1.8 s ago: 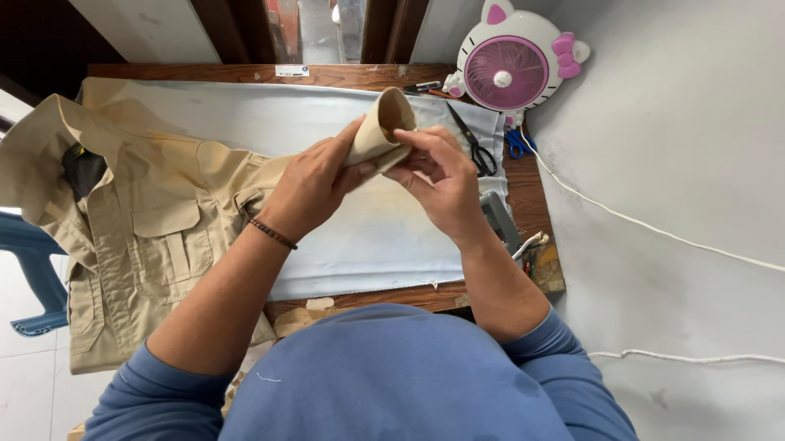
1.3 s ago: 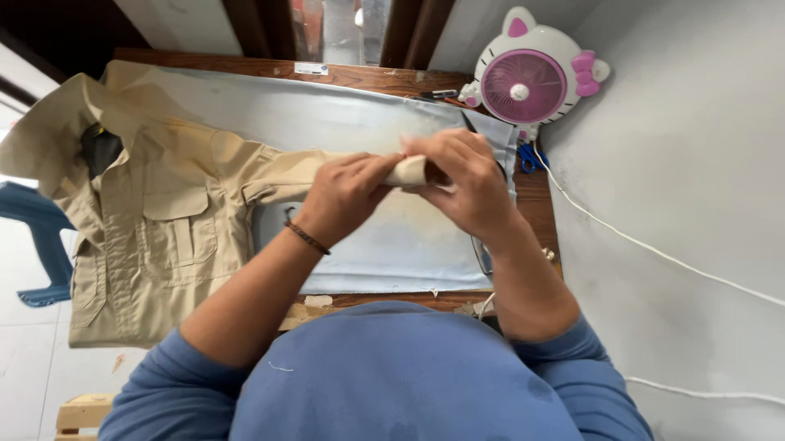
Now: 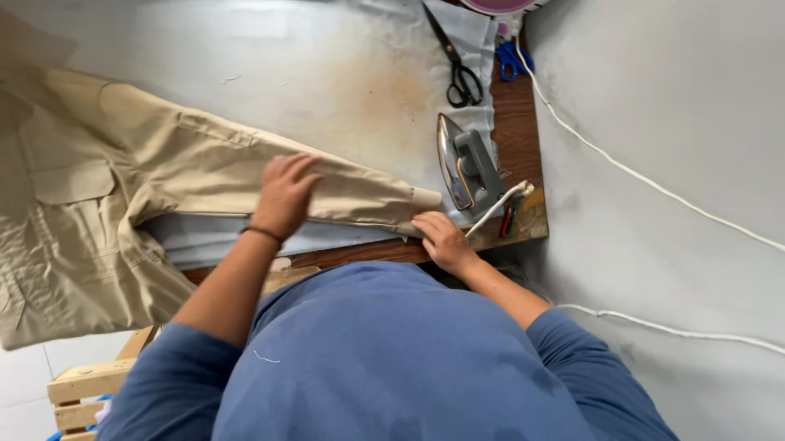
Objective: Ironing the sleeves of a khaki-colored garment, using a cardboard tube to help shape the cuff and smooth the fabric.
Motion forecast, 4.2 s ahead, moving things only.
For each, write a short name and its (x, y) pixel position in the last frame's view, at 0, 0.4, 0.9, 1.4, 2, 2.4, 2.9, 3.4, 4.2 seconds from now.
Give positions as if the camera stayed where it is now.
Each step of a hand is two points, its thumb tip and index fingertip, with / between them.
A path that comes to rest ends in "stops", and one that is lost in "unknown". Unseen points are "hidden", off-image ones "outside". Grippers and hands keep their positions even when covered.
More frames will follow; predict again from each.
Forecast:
khaki long-sleeved shirt: (104, 190) (143, 185) (169, 170) (160, 172) (107, 192) (91, 187) (152, 171) (102, 159) (122, 147)
left hand: (310, 183)/(324, 178) (410, 202)/(412, 190) (428, 209)/(428, 179) (386, 250)/(404, 198) (424, 218)/(404, 194) (412, 189)/(399, 170) (182, 111)/(182, 112) (260, 149)/(269, 128) (301, 169)/(298, 128)
right hand: (423, 232)/(411, 222) (419, 229)/(443, 223) (422, 226)/(444, 225) (409, 243)/(436, 207) (432, 218)/(441, 207) (449, 188)/(451, 187) (446, 197)/(448, 195) (439, 195)/(444, 200) (384, 194)/(404, 165)

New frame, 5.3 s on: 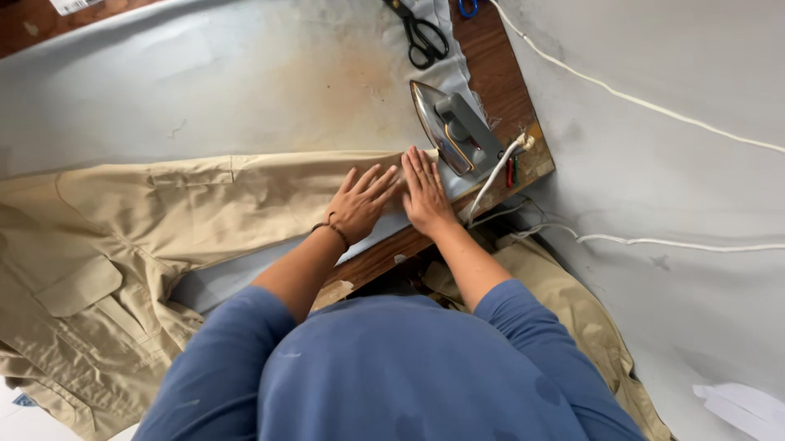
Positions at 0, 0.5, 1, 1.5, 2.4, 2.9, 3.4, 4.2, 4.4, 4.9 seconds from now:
grey electric iron: (455, 130) (446, 123) (434, 202) (424, 189) (329, 183) (315, 198) (297, 193) (182, 233) (170, 219) (143, 242)
left hand: (381, 208)/(400, 182) (389, 210)/(410, 183) (382, 211)/(399, 182) (283, 246)/(275, 213) (247, 274)/(226, 246) (233, 288)/(209, 259) (230, 320)/(213, 294) (192, 340)/(179, 323) (175, 352)/(160, 337) (182, 361)/(169, 342)
right hand: (400, 189)/(403, 156) (453, 124)/(465, 100) (432, 194)/(452, 186) (418, 180)/(443, 167) (316, 180)/(336, 159) (298, 193)/(322, 172) (280, 185)/(295, 164) (154, 233)/(152, 202) (141, 217)/(145, 187) (113, 236)/(124, 207)

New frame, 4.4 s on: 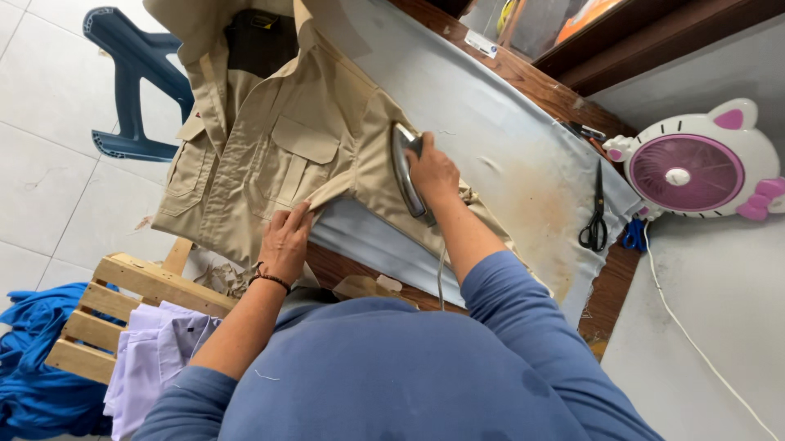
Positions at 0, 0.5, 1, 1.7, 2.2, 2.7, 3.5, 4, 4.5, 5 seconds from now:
grey electric iron: (412, 169) (388, 163) (377, 185) (398, 214) (397, 211) (421, 225) (432, 232) (434, 235) (423, 161) (413, 173)
left hand: (302, 231)/(310, 214) (294, 241)/(307, 222) (294, 240)/(309, 220) (293, 242)/(306, 220) (301, 236)/(308, 224) (366, 201)/(361, 200) (337, 168)/(339, 174) (273, 174)/(281, 165) (319, 249)/(324, 222) (317, 249)/(323, 221)
right hand: (406, 152)/(423, 143) (385, 144)/(403, 138) (372, 174)/(390, 164) (393, 210)/(409, 197) (392, 208)/(407, 193) (422, 219)/(438, 211) (431, 230)/(445, 222) (433, 225)/(441, 212) (421, 157)/(432, 143) (411, 172)/(425, 156)

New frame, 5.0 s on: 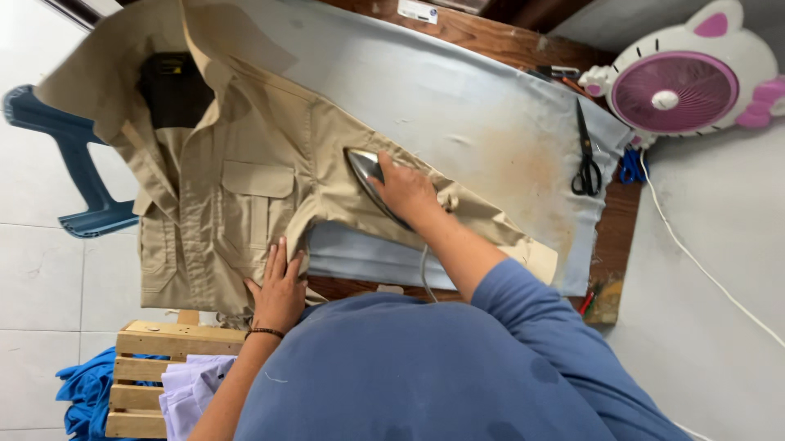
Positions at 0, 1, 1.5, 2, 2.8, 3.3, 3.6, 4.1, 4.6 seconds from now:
khaki long-sleeved shirt: (260, 181) (260, 181) (260, 181) (260, 181) (260, 181) (260, 181) (262, 173) (258, 174) (273, 205)
grey electric iron: (375, 183) (453, 251) (489, 234) (457, 247) (389, 161) (439, 196) (523, 166) (548, 162) (548, 162)
left hand: (305, 284)/(301, 255) (360, 193)/(353, 153) (360, 196)/(355, 152) (347, 243)/(350, 216) (314, 288)/(314, 263) (197, 215)/(153, 206) (202, 204)/(149, 191) (309, 214)/(303, 200) (217, 239)/(172, 230)
right hand: (372, 182)/(382, 161) (454, 241)/(469, 240) (495, 223)/(514, 225) (457, 239)/(474, 238) (380, 153)/(392, 133) (435, 186)/(453, 181) (519, 161)/(533, 125) (454, 202)/(462, 192) (341, 180)/(347, 136)

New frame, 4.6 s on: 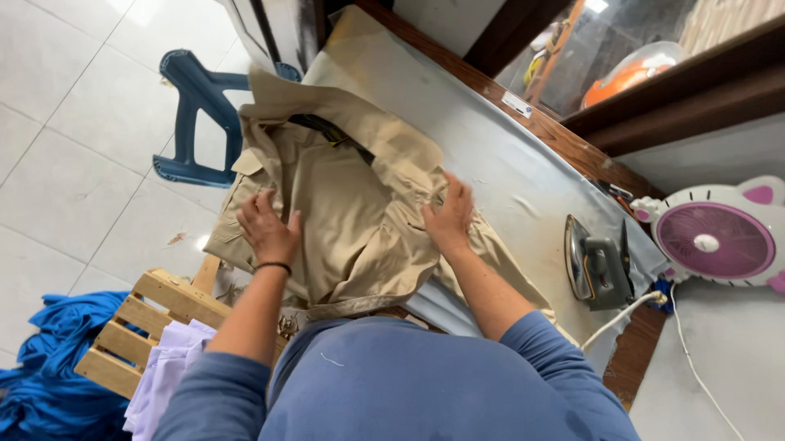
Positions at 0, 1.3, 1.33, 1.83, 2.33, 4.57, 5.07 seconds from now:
khaki long-sleeved shirt: (350, 208) (395, 227) (401, 231) (470, 285) (474, 289) (576, 376) (561, 363)
left hand: (298, 217)/(271, 193) (373, 348)/(371, 346) (387, 349)/(392, 343) (486, 375)/(480, 366) (308, 191)/(282, 165) (289, 150)/(287, 140) unknown
right hand: (426, 207)/(446, 174) (589, 153)/(593, 149) (610, 178)/(611, 173) (669, 346)/(673, 348) (635, 365)/(634, 361) outside outside

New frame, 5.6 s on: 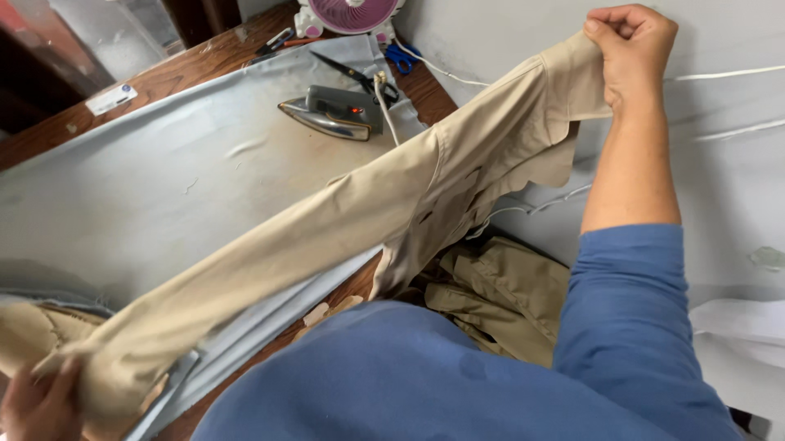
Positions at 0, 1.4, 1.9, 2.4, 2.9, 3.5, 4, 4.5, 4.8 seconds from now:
khaki long-sleeved shirt: (423, 196) (383, 168) (381, 175) (359, 185) (352, 187) (351, 194) (351, 194) (349, 201) (366, 185)
left hand: (90, 360)/(87, 340) (50, 356)/(69, 360) (149, 342)/(144, 327) (136, 294)/(142, 296) (154, 308)/(136, 306) (122, 299)/(86, 284) (140, 312)/(92, 287) (123, 303)/(117, 293) (90, 347)/(65, 342)
right hand: (583, 22)/(588, 14) (364, 227)/(374, 214) (372, 219)/(391, 215) (182, 329)/(140, 296) (162, 328)/(120, 290) (153, 319)/(112, 279) (149, 270)/(125, 235) (143, 330)/(121, 296) (217, 287)/(202, 283)

